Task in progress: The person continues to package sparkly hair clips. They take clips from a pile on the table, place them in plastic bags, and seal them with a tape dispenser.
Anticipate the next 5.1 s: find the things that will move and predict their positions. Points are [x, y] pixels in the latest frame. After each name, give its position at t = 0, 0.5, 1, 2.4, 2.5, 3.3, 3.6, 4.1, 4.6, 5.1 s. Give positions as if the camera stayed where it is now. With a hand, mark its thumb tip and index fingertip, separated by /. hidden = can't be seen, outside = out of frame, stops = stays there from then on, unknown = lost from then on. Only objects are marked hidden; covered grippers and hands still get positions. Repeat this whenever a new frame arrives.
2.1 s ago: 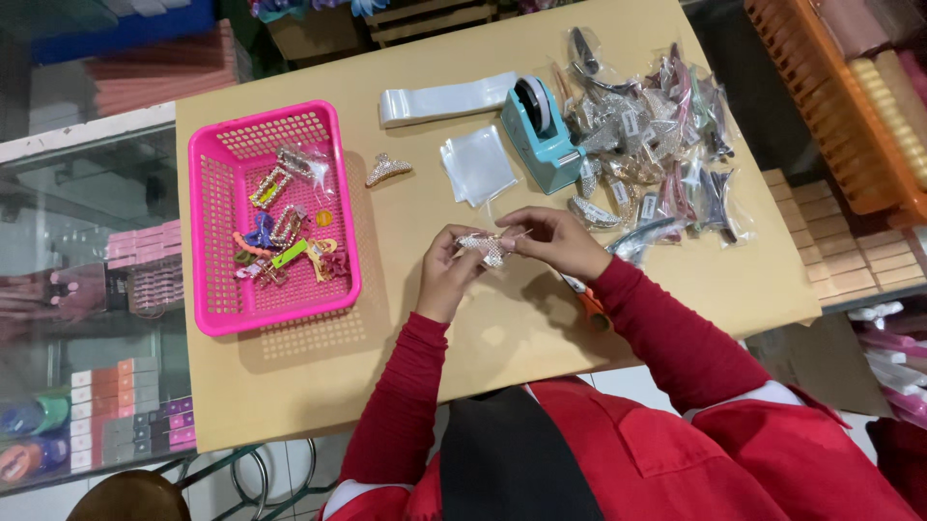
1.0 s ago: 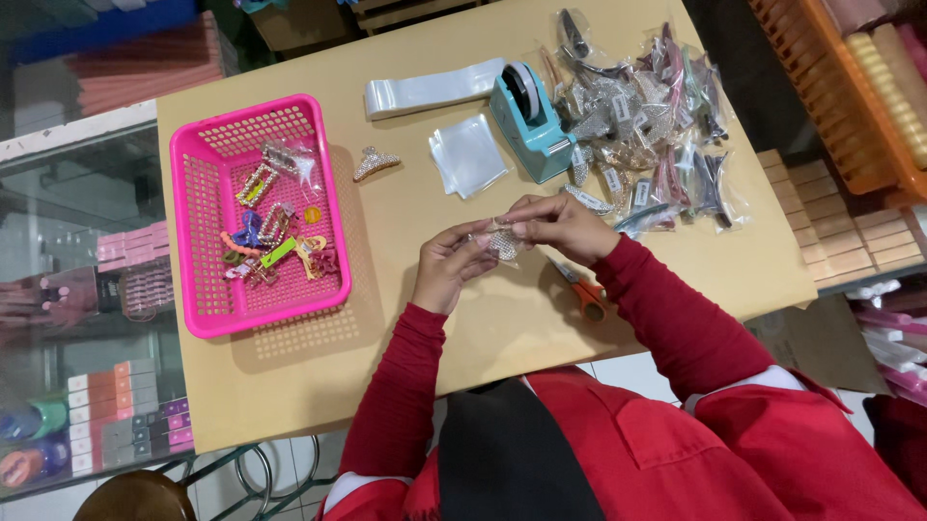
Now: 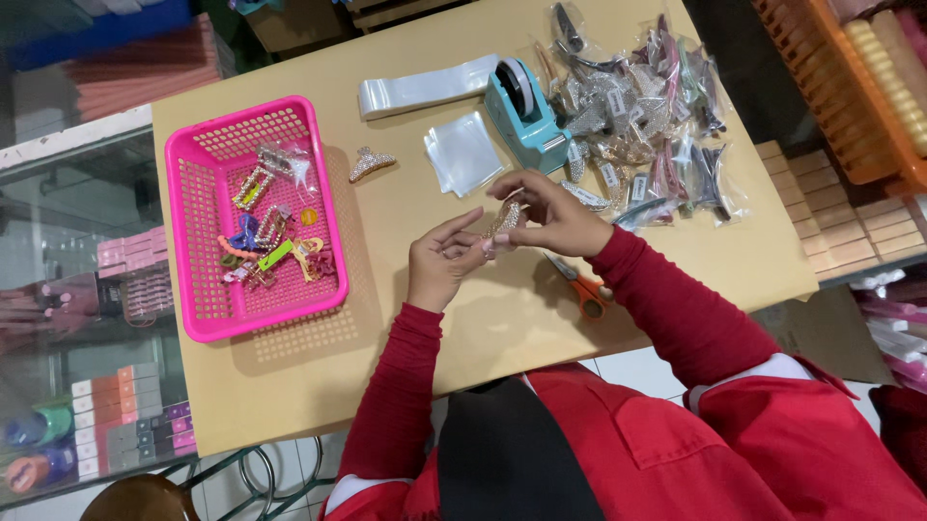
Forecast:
sparkly hair clip in clear plastic bag: [505, 223] [489, 242] [473, 234] [459, 214] [459, 214] [465, 216] [468, 219] [465, 229] [475, 234] [474, 235]
left hand: [491, 245]/[480, 211] [492, 242]/[481, 229] [471, 233]/[465, 229] [453, 216]/[448, 212] [455, 215]/[449, 212] [464, 218]/[453, 213] [468, 219]/[456, 213] [472, 211]/[457, 214] [476, 219]/[475, 218] [481, 219]/[481, 214]
right hand: [499, 240]/[490, 190] [493, 241]/[485, 224] [561, 135]/[563, 130] [540, 179]/[539, 176] [514, 189]/[512, 182] [488, 208]/[496, 176] [488, 208]/[498, 178] [479, 224]/[487, 222] [499, 227]/[492, 201] [497, 211]/[499, 213]

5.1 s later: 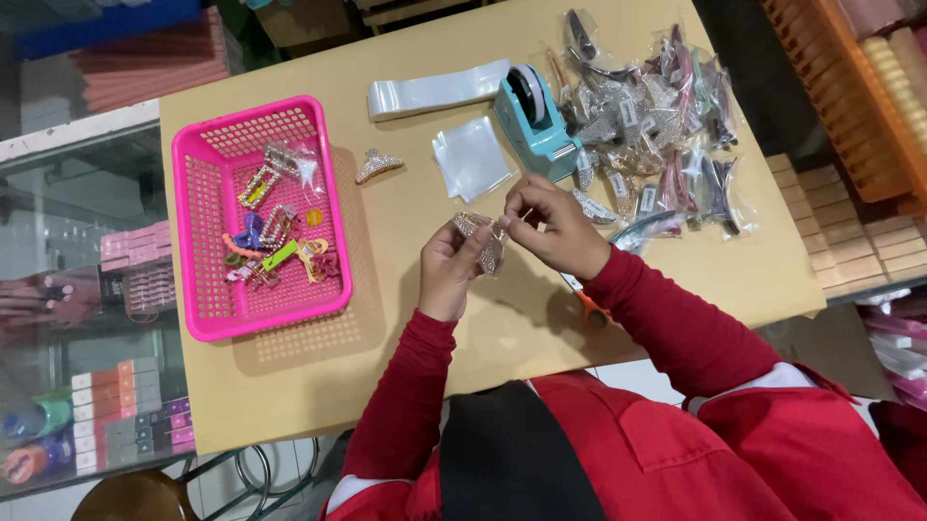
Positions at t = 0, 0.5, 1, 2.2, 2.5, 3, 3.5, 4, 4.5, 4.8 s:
sparkly hair clip in clear plastic bag: [482, 242] [487, 247] [486, 248] [499, 245] [507, 233] [509, 230] [496, 225] [492, 218] [493, 211] [496, 208]
left hand: [490, 226]/[489, 220] [495, 229]/[496, 228] [489, 225]/[493, 230] [494, 233]/[500, 222] [506, 245]/[503, 227] [503, 240]/[502, 221] [491, 236]/[491, 218] [486, 230]/[483, 212] [489, 224]/[482, 204] [491, 221]/[483, 203]
right hand: [506, 219]/[508, 220] [498, 225]/[498, 223] [503, 226]/[503, 229] [502, 244]/[498, 206] [507, 240]/[506, 204] [536, 175]/[532, 160] [561, 141]/[564, 143] [576, 155]/[576, 158] [566, 180]/[563, 184] [530, 201]/[525, 194]

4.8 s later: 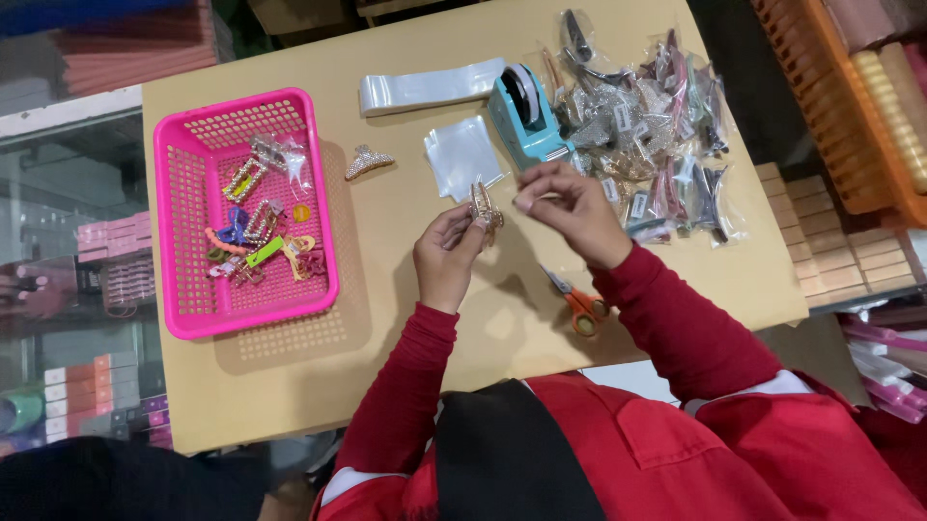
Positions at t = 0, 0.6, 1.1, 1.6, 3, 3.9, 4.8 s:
sparkly hair clip in clear plastic bag: [485, 210] [488, 211] [494, 212] [504, 223] [496, 227] [492, 231] [488, 218]
left hand: [480, 223]/[472, 205] [486, 224]/[480, 207] [504, 234]/[487, 206] [513, 247]/[497, 209] [504, 239]/[486, 205] [495, 240]/[481, 211] [494, 228]/[478, 200]
right hand: [520, 204]/[515, 198] [497, 213]/[500, 206] [505, 218]/[509, 209] [508, 217]/[515, 192] [517, 227]/[505, 215] [557, 142]/[557, 143] [542, 183]/[543, 183]

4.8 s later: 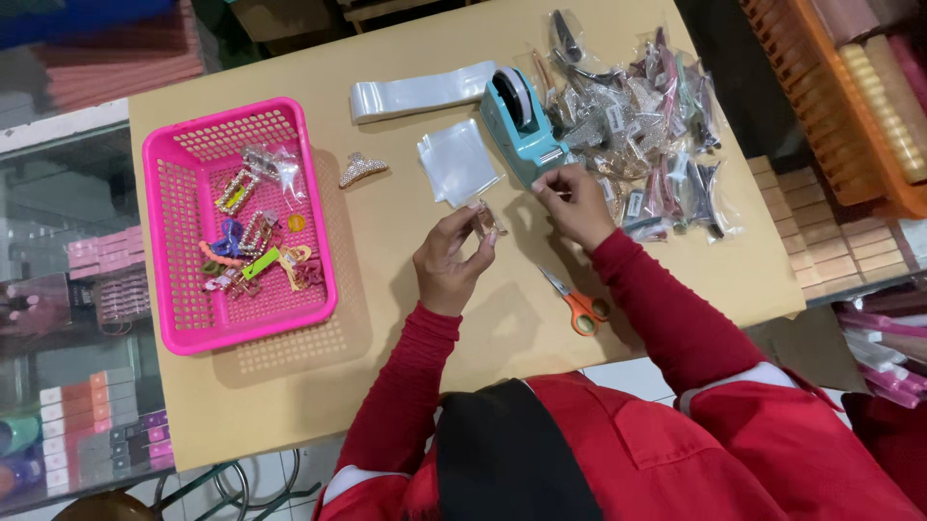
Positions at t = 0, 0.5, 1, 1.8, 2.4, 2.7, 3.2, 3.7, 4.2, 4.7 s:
sparkly hair clip in clear plastic bag: [485, 223] [491, 229] [496, 234] [504, 237] [483, 235] [481, 238] [484, 239] [471, 229] [459, 229] [463, 228]
left hand: [492, 233]/[474, 206] [497, 241]/[490, 220] [499, 249]/[482, 222] [506, 256]/[457, 196] [467, 225]/[449, 197] [448, 222]/[453, 211] [462, 221]/[456, 211] [451, 214]/[455, 212] [443, 220]/[470, 215] [444, 219]/[463, 213]
right hand: [537, 185]/[538, 185] [511, 213]/[503, 173] [503, 226]/[502, 197] [511, 193]/[487, 216] [495, 235]/[487, 208] [504, 257]/[503, 245] [503, 249]/[506, 249] [554, 148]/[556, 140] [548, 139]/[553, 148] [559, 147]/[565, 149]

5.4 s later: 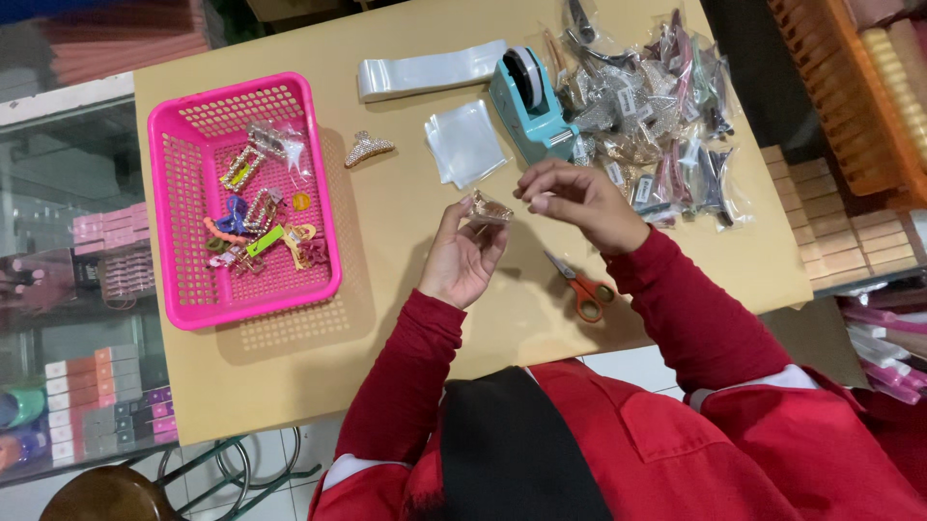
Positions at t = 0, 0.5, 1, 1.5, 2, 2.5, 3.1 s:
left hand: [468, 197]/[486, 212] [476, 197]/[493, 216] [486, 202]/[483, 212] [481, 209]/[464, 208] [468, 206]/[472, 205] [480, 208]/[495, 217] [471, 206]/[468, 212]
right hand: [528, 206]/[524, 200] [515, 217]/[518, 206] [516, 229]/[506, 171] [500, 225]/[511, 200] [512, 226]/[502, 206] [515, 228]/[508, 210] [512, 205]/[513, 184]

